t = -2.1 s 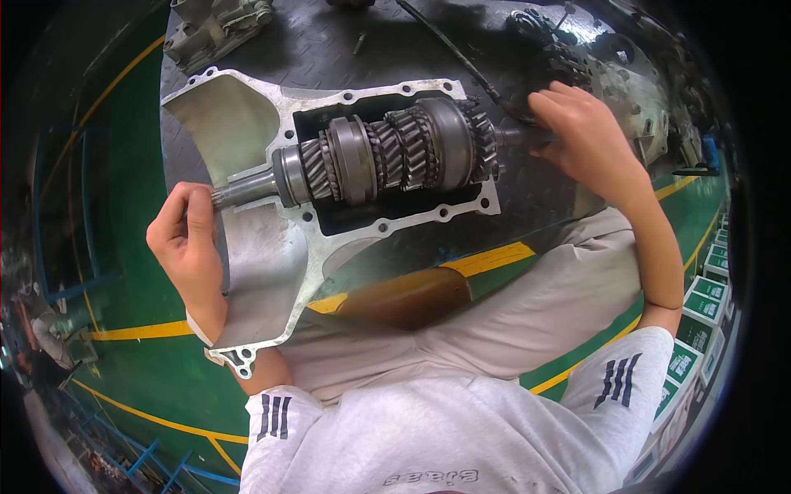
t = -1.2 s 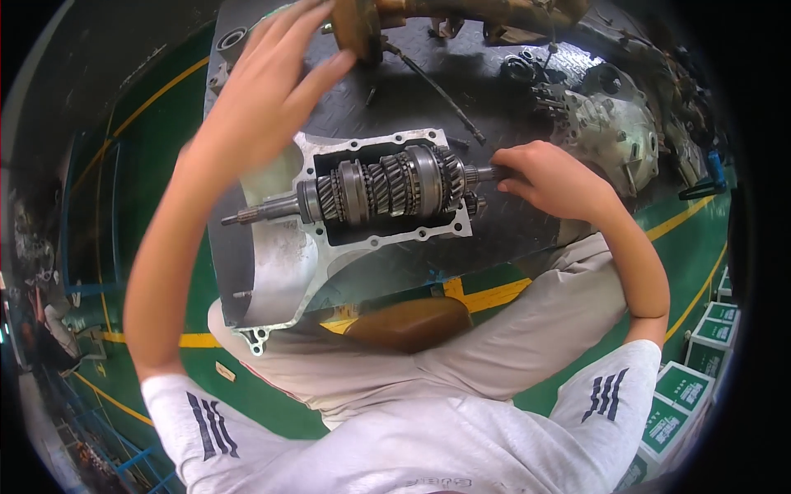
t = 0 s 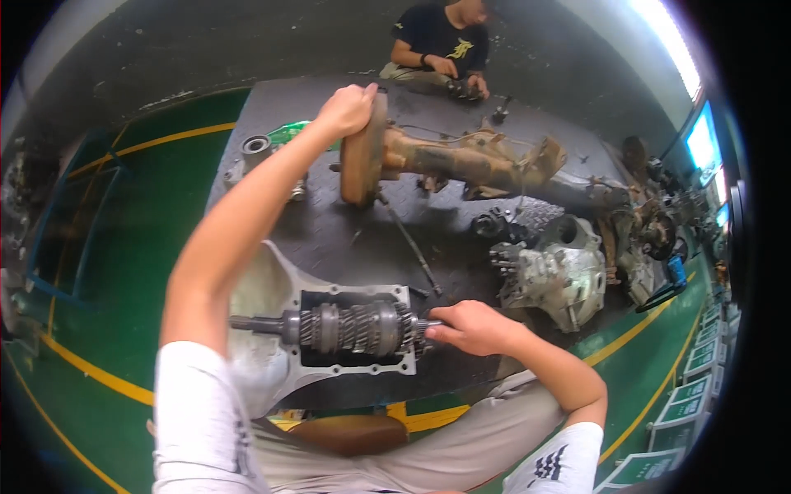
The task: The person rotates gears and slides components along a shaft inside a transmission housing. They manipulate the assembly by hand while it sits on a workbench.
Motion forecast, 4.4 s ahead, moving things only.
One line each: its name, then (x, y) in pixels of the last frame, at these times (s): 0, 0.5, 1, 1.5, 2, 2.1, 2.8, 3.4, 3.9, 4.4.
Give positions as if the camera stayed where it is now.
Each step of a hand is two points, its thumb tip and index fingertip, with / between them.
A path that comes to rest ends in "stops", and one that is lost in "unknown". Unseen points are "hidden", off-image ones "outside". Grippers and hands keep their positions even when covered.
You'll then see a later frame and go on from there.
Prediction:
steel gear shaft assembly: (350, 329) (358, 336) (343, 330) (343, 324) (335, 330) (336, 329) (338, 330) (333, 337) (336, 334) (324, 338)
left hand: (376, 93)/(367, 95) (380, 102)/(378, 100) (372, 96)/(364, 101) (326, 186)/(325, 180) (170, 442)/(165, 438) (202, 480)/(211, 486) (203, 411)/(212, 416) (190, 416)/(198, 420) (190, 423)/(198, 427) (179, 444)/(186, 448)
right hand: (426, 332)/(436, 326) (431, 333)/(444, 331) (421, 330)/(434, 331) (425, 321)/(438, 328) (422, 331)/(433, 326) (423, 334)/(433, 326) (418, 336)/(432, 328) (417, 341)/(435, 338) (415, 348)/(430, 335) (437, 358)/(441, 352)

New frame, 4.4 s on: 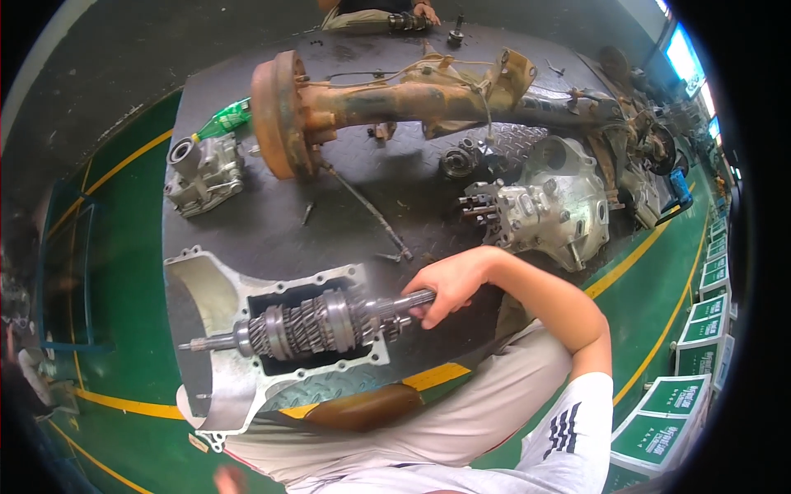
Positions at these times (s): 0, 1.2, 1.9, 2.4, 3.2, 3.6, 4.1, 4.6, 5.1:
steel gear shaft assembly: (298, 329) (311, 316) (333, 296) (333, 300) (340, 297) (334, 298) stops
left hand: (211, 453)/(219, 455) (210, 342)/(202, 326) (223, 332)/(222, 319) (227, 335)/(229, 322) stops
right hand: (422, 328)/(428, 319) (445, 293)/(445, 274) (475, 271)/(450, 250) (459, 291)/(447, 285) (462, 271)/(464, 271) (466, 279)/(460, 254) (470, 287)/(462, 266) (481, 282)/(462, 266) (471, 275)/(452, 260)

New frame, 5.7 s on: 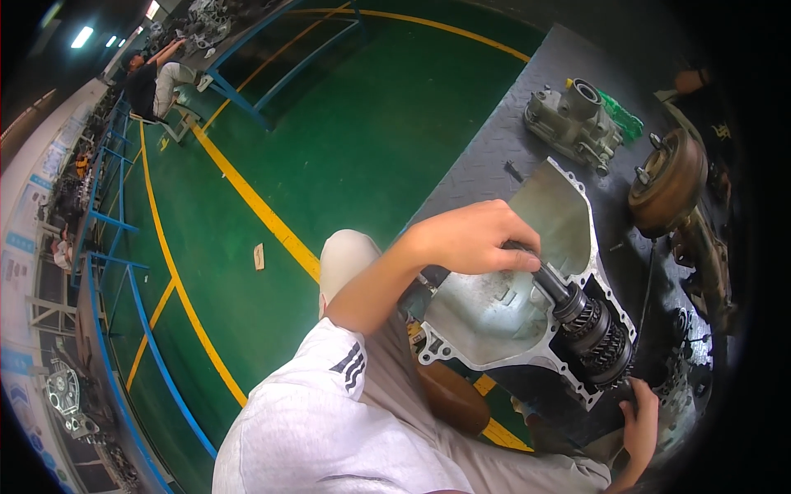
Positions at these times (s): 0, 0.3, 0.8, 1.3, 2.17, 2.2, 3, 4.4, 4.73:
steel gear shaft assembly: (592, 332) (591, 330) (596, 337) (571, 321) (557, 302) (558, 303) (554, 315) (577, 323) (571, 321)
left hand: (532, 269)/(527, 264) (531, 268)/(527, 265) (538, 266)/(533, 263) (504, 251)/(498, 250) (497, 229)/(490, 232) (498, 230)/(491, 233) (494, 238)/(485, 239) (491, 255)/(511, 234) (497, 259)/(503, 230)
right hand: (625, 409)/(636, 382) (623, 410)/(636, 383) (631, 408)/(637, 392) (607, 396)/(626, 386) outside outside/(370, 493) outside (613, 396)/(623, 379) (593, 402)/(599, 404)

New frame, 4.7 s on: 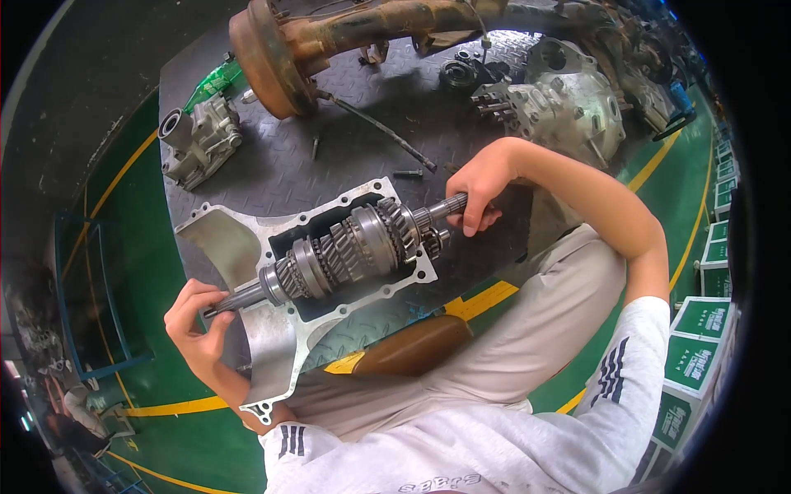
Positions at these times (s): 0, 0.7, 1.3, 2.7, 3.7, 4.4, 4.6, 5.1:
steel gear shaft assembly: (332, 257) (331, 253) (327, 254) (335, 249) (328, 242) (322, 235) (322, 235) (319, 227)
left hand: (238, 313)/(220, 295) (217, 303)/(216, 295) (215, 298)/(220, 288) (216, 299)/(223, 294) (226, 299)/(218, 283) (219, 276)/(225, 281) (199, 283)/(213, 290) (183, 365)/(201, 349)
right hand: (468, 237)/(479, 225) (441, 219)/(437, 197) (456, 215)/(453, 197) (441, 216)/(435, 195) (461, 197)/(452, 187) (446, 187)/(432, 172) (450, 192)/(437, 177) (449, 189)/(438, 178)

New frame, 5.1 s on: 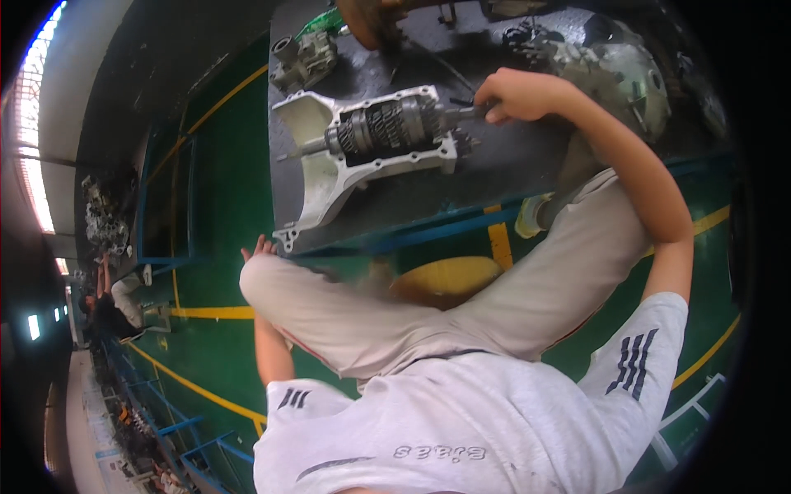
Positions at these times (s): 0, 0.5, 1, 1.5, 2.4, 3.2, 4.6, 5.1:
steel gear shaft assembly: (382, 126) (386, 127) (405, 131) (415, 130) (399, 148) (396, 145) (384, 142) (386, 136)
left hand: (239, 244)/(261, 234) (210, 281)/(234, 272) (234, 265)/(250, 251) (317, 165)/(309, 145) (309, 171)/(295, 169) (304, 163)/(295, 172) (290, 157)/(292, 178) (296, 170)/(286, 152)
right hand: (492, 116)/(486, 109) (502, 115)/(497, 110) (504, 109)/(520, 113) (525, 146)/(525, 142) (513, 139)/(519, 137) (508, 135)/(505, 123) (511, 129)/(502, 115) (507, 123)/(503, 127)

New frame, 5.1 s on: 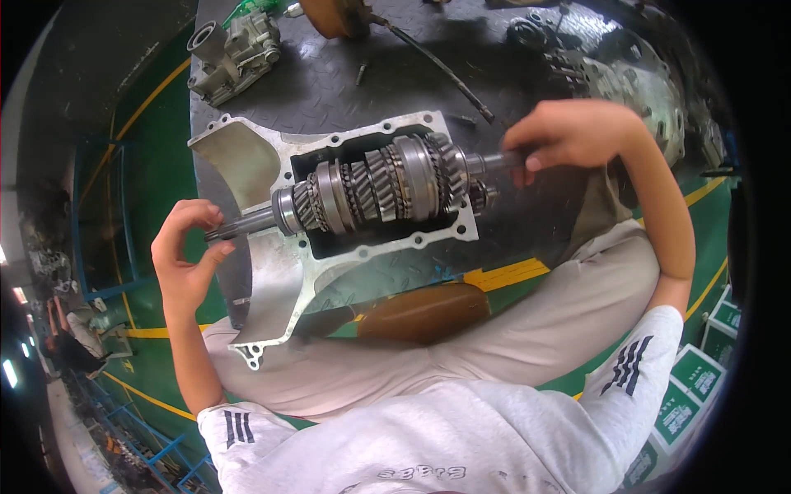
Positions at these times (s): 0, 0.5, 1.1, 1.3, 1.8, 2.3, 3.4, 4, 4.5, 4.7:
steel gear shaft assembly: (362, 190) (366, 184) (397, 161) (408, 158) (403, 160) (400, 168) (359, 193) stops
left hand: (235, 239)/(216, 216) (254, 232)/(239, 215) (272, 222)/(254, 217) (270, 219)/(258, 217) (266, 227)/(261, 222) (261, 230)/(260, 223) (236, 239)/(235, 233) stops
right hand: (527, 169)/(516, 168) (526, 185)/(527, 177) (540, 168)/(530, 156) (540, 153)/(526, 135) (537, 145)/(516, 110) (540, 179)/(530, 162) (520, 207)/(530, 188) (501, 162)/(500, 149) (506, 171)/(509, 164) (509, 172)/(509, 164)

